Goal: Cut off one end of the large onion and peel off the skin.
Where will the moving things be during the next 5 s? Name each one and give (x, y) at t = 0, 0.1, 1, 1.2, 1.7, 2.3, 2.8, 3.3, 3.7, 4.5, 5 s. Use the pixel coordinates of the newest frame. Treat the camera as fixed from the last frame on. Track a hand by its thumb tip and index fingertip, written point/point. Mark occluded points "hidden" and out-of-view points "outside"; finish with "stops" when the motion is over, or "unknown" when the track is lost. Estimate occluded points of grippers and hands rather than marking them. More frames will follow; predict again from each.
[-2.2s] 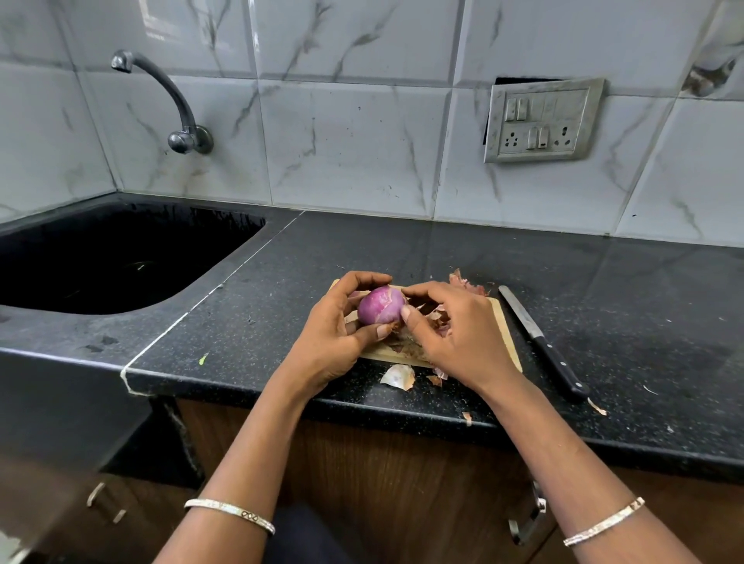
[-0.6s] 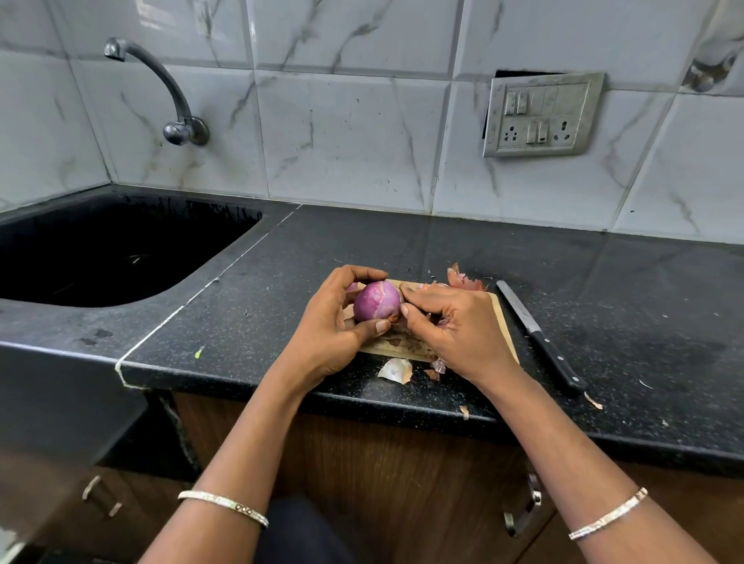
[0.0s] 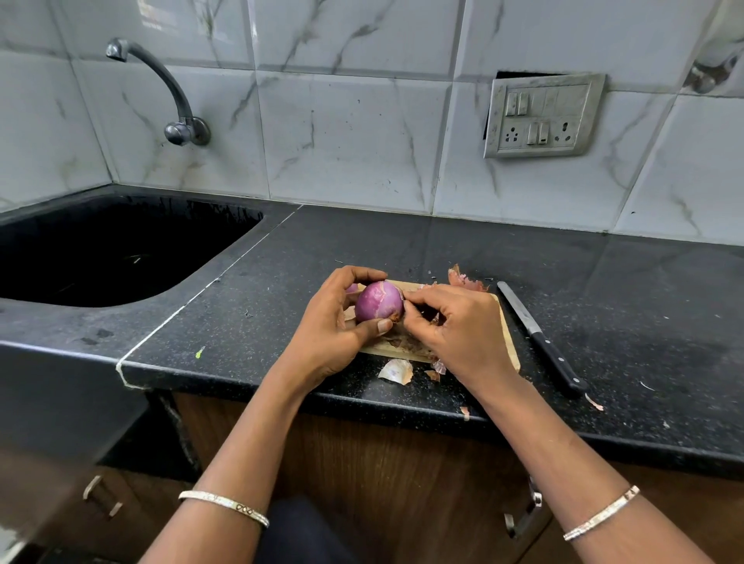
large red onion: (379, 302) (380, 303) (388, 311) (388, 310) (387, 309) (388, 309) (395, 312) stops
left hand: (392, 324)/(385, 278) (394, 324)/(384, 279) (413, 330)/(388, 288) (400, 330)/(388, 287) (390, 319)/(390, 284) (392, 322)/(394, 283) (393, 324)/(394, 286) (398, 315)/(395, 281) (403, 322)/(401, 277) (401, 325)/(401, 282) (401, 325)/(401, 284)
right hand: (411, 301)/(409, 299) (412, 298)/(415, 301) (427, 286)/(430, 288) (433, 279)/(437, 284) (427, 293)/(431, 294) (411, 296)/(409, 293) (433, 288)/(434, 296) (407, 294)/(405, 275) (405, 293)/(397, 291) (439, 308)/(424, 304) (414, 292)/(423, 299)

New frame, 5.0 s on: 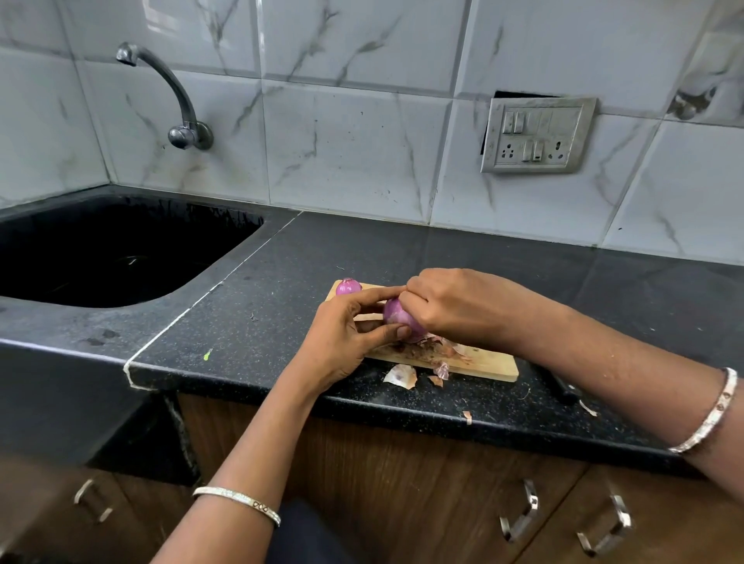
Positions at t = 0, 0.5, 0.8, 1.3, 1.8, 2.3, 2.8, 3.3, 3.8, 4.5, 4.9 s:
large red onion: (405, 317) (406, 315) (407, 314) (412, 319) (409, 319) (401, 312) (392, 305) (396, 317) (393, 309) (396, 315) (394, 315)
left hand: (406, 332)/(407, 292) (406, 330)/(404, 290) (411, 328)/(405, 285) (408, 338)/(396, 302) (404, 336)/(402, 287) (407, 335)/(407, 289) (397, 327)/(396, 283) (393, 347)/(402, 299) (400, 331)/(392, 288) (401, 338)/(395, 293) (401, 339)/(394, 294)
right hand: (421, 300)/(428, 306) (416, 294)/(420, 295) (417, 294)/(421, 292) (424, 288)/(427, 287) (455, 290)/(453, 303) (455, 282)/(456, 287) (408, 291)/(406, 285) (411, 292)/(409, 297) (441, 303)/(424, 282) (417, 302)/(413, 294) (414, 307)/(415, 297)

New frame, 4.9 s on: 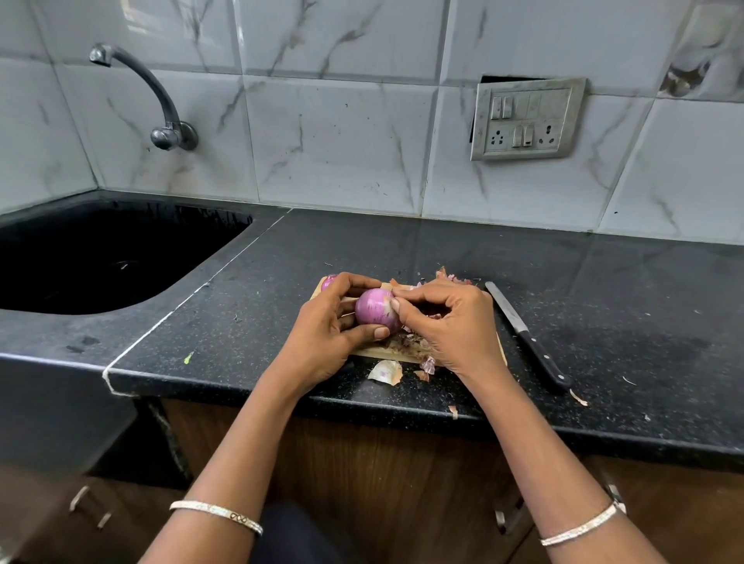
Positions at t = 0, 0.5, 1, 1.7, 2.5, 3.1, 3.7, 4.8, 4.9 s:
left hand: (386, 334)/(378, 289) (388, 336)/(377, 290) (387, 335)/(377, 288) (384, 308)/(379, 285) (389, 315)/(373, 287) (390, 323)/(373, 288) (388, 319)/(378, 287) (381, 303)/(379, 278) (381, 303)/(380, 282)
right hand: (397, 301)/(398, 291) (403, 294)/(403, 293) (386, 298)/(393, 293) (439, 291)/(435, 285) (398, 293)/(396, 283) (404, 301)/(400, 303) (419, 291)/(412, 288) (388, 292)/(387, 278) (398, 292)/(399, 281)

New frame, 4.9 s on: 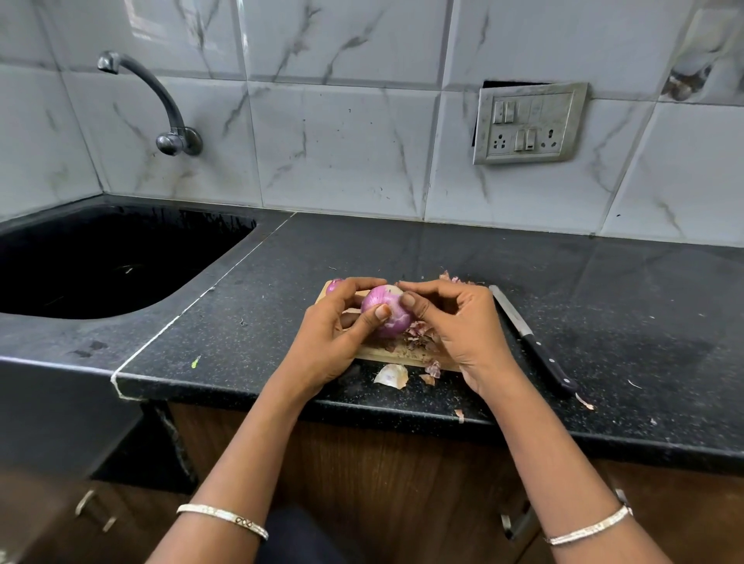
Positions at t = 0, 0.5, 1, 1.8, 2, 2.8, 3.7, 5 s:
large red onion: (387, 310) (383, 305) (378, 304) (369, 300) (367, 303) stops
left hand: (387, 307)/(386, 286) (372, 292)/(380, 284) (373, 287)/(387, 274) (382, 305)/(374, 275) (373, 299)/(377, 274) (356, 291)/(371, 285) (372, 292)/(368, 288) (378, 298)/(369, 287)
right hand: (404, 296)/(405, 285) (409, 308)/(395, 286) (403, 311)/(404, 315) (420, 300)/(416, 294) (393, 305)/(388, 276) (431, 303)/(413, 280) (390, 308)/(386, 299) (397, 306)/(400, 306)

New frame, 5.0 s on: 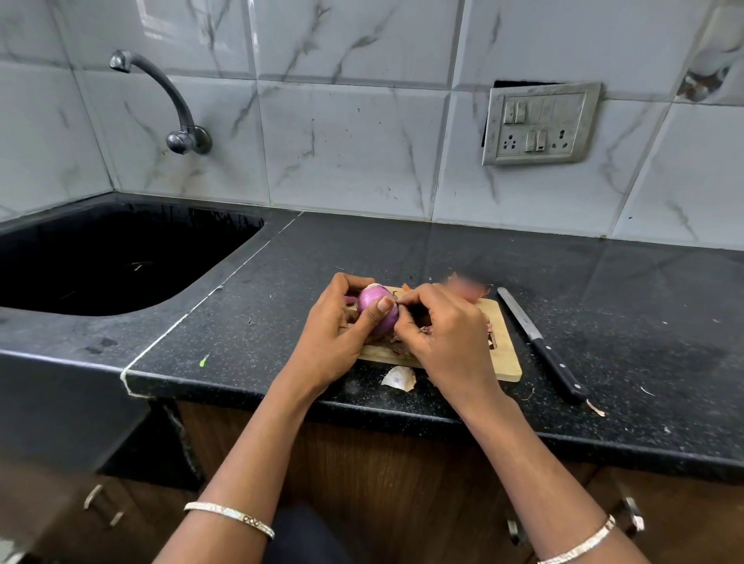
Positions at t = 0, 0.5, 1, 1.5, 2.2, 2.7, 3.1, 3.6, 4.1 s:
left hand: (386, 300)/(376, 288) (370, 289)/(378, 286) (377, 291)/(379, 293) (376, 288)/(379, 293) (383, 297)/(385, 292) (383, 298)/(382, 288) (383, 299)/(386, 290) (377, 294)/(387, 287) (372, 296)/(387, 293)
right hand: (405, 308)/(408, 308) (398, 306)/(398, 285) (401, 303)/(403, 305) (405, 307)/(406, 301) (405, 314)/(406, 318) (394, 313)/(398, 297) (408, 308)/(406, 304) (390, 314)/(395, 290) (407, 311)/(403, 298)

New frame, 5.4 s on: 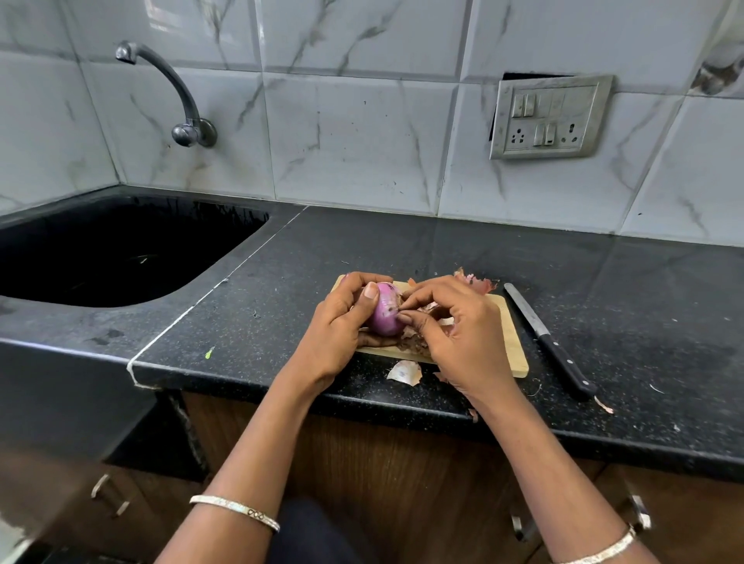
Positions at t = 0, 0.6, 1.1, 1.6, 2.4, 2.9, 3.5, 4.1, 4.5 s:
black-handled knife: (548, 337) (548, 337) (548, 337) (548, 337) (547, 339) (476, 321) (429, 334) (417, 312) (423, 337)
left hand: (373, 286)/(391, 286) (375, 290)/(393, 288) (378, 287)/(395, 285) (411, 319)/(404, 281) (404, 320)/(391, 282) stops
right hand: (404, 312)/(405, 309) (408, 304)/(403, 294) (419, 300)/(411, 292) (428, 301)/(420, 297) (538, 345)/(559, 345) (460, 337)/(465, 288) (428, 336)/(423, 296) (415, 342)/(416, 273) (420, 365)/(421, 291)

